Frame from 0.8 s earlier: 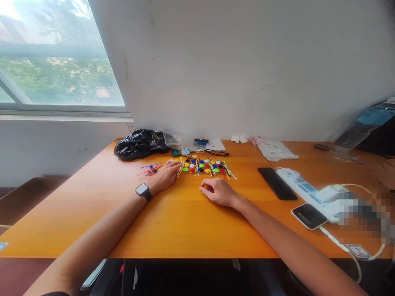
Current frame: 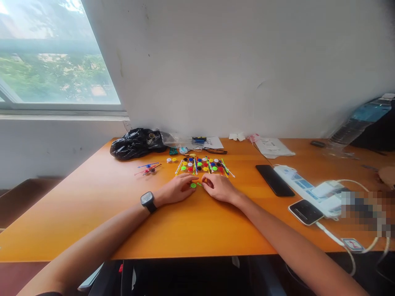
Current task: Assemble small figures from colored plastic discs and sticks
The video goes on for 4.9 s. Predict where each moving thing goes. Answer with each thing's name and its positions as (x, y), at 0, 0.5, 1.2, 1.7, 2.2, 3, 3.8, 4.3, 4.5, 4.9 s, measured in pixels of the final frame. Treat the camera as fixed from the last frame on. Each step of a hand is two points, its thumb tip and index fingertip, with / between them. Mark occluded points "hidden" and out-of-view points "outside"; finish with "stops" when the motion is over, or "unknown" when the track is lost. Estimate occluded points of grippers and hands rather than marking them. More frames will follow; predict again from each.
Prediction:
left hand: (195, 189)/(201, 180) (195, 188)/(195, 186) (199, 193)/(198, 193) (197, 188)/(199, 186) (197, 188)/(198, 188) (196, 183)/(197, 176) (200, 193)/(202, 175) (201, 199)/(204, 178) (201, 198)/(204, 180) (197, 192)/(194, 190)
right hand: (205, 185)/(204, 185) (207, 186)/(207, 187) (203, 179)/(202, 181) (199, 182)/(198, 180) (199, 183)/(199, 182) (203, 172)/(206, 178) (205, 169)/(208, 179) (202, 172)/(207, 182) stops

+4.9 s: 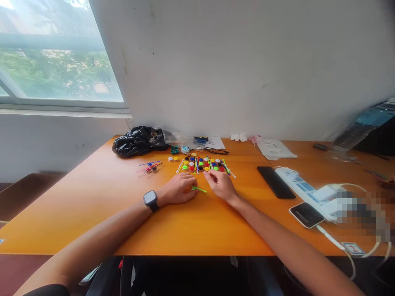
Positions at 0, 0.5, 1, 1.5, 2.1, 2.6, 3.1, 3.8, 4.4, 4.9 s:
green plastic disc: (194, 188) hidden hidden hidden hidden hidden hidden hidden (155, 168) (155, 168)
green plastic stick: (199, 189) (174, 165) (165, 162) (160, 164) (152, 168) stops
white plastic stick: (180, 165) (180, 165) (180, 165) (180, 165) (182, 164) (180, 163) (170, 158) (172, 162) (190, 170) (201, 184)
left hand: (198, 191)/(195, 189) (178, 165)/(176, 169) (165, 163)/(162, 161) (170, 160)/(170, 151) (180, 170)/(185, 167) (181, 169)/(183, 168) (173, 166)/(174, 163) (173, 166)/(171, 171) (187, 175)/(192, 174) (198, 190)/(201, 193)
right hand: (204, 172)/(210, 182) (204, 173)/(210, 183) (202, 176)/(208, 184) (202, 177)/(208, 186) (201, 179)/(208, 187) (201, 180)/(208, 188) (200, 181)/(208, 188) (201, 181)/(208, 189) (205, 174)/(209, 181) (204, 183)/(202, 186)

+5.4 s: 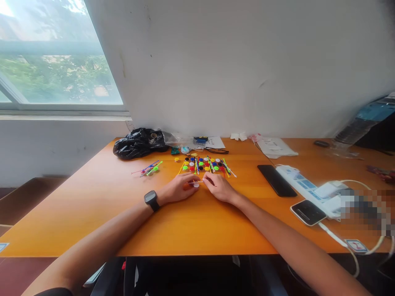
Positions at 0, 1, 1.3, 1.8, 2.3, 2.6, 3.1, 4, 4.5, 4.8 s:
white plastic stick: (200, 182) (201, 187) (196, 187) (200, 183) (196, 189) stops
yellow plastic stick: (181, 169) (181, 169) (181, 169) (181, 169) (181, 168) (181, 167) (181, 166) (174, 162) stops
left hand: (198, 187)/(201, 183) (199, 190)/(200, 185) (191, 173)/(191, 174) (197, 187)/(200, 187) (185, 168)/(192, 170) (180, 167)/(181, 164) (179, 170)/(179, 173) (173, 165)/(175, 161) (173, 167)/(176, 164) (173, 168)/(177, 169)
right hand: (203, 180)/(206, 185) (203, 179)/(205, 183) (205, 173)/(207, 177) (205, 173)/(206, 177) (211, 164)/(210, 176) (210, 165)/(210, 176) (208, 167)/(210, 178) (207, 169)/(209, 179) (207, 170)/(209, 181) (205, 172)/(208, 178)

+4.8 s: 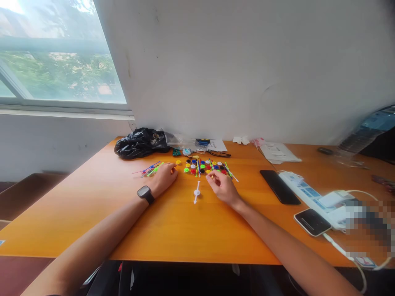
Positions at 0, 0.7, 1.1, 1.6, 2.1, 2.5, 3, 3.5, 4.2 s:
white plastic disc: (197, 192) (201, 189) (205, 178) (188, 177) (172, 176) (159, 176) stops
white plastic stick: (197, 192) (201, 187) (204, 176) (192, 177) (174, 177) (160, 178) stops
yellow plastic disc: (178, 162) (179, 171) (186, 183) (197, 190) stops
yellow plastic stick: (176, 166) hidden hidden hidden (186, 176) (198, 182) (199, 180) (199, 179) (199, 184)
left hand: (173, 170)/(177, 170) (173, 175)/(171, 181) (175, 182)/(176, 188) (190, 183)/(196, 183) (182, 177)/(185, 176) (193, 186)/(201, 181) (201, 191)/(203, 192) (198, 182)/(201, 182) (196, 186)/(200, 185)
right hand: (207, 175)/(209, 182) (200, 191)/(195, 186) (206, 179)/(202, 177) (200, 186)/(193, 180) (201, 191)/(194, 194) (203, 183)/(197, 181) (210, 175)/(212, 178) (208, 176)/(205, 175) (201, 186)/(201, 188)

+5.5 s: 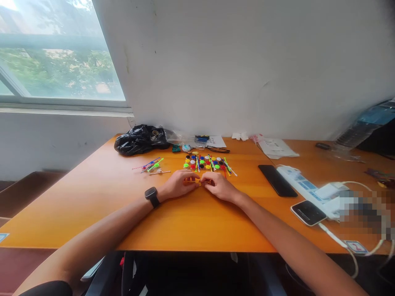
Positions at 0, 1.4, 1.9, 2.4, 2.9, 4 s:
left hand: (199, 184)/(200, 182) (198, 185)/(199, 184) (197, 185)/(200, 187) (199, 189)/(201, 186) (191, 169)/(194, 164) (163, 163)/(167, 162)
right hand: (206, 184)/(202, 186) (204, 183)/(203, 185) (206, 183)/(203, 185) (205, 183)/(202, 184) (208, 165)/(208, 175) (203, 175)/(202, 178)

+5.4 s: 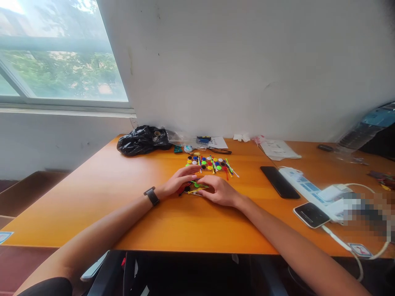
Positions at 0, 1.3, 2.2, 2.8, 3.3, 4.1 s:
clear plastic bag: (180, 138) (187, 140) (188, 140) (188, 140) (190, 141) (203, 147)
left hand: (198, 177)/(203, 168) (185, 133)/(185, 134) (188, 135)/(185, 134) (185, 133)/(184, 135) (184, 134)/(182, 134) (191, 131)/(191, 124)
right hand: (199, 191)/(196, 186) (202, 182)/(200, 181) (201, 183)/(200, 184) (202, 184)/(201, 186) (202, 184)/(202, 187) (214, 129)/(213, 126)

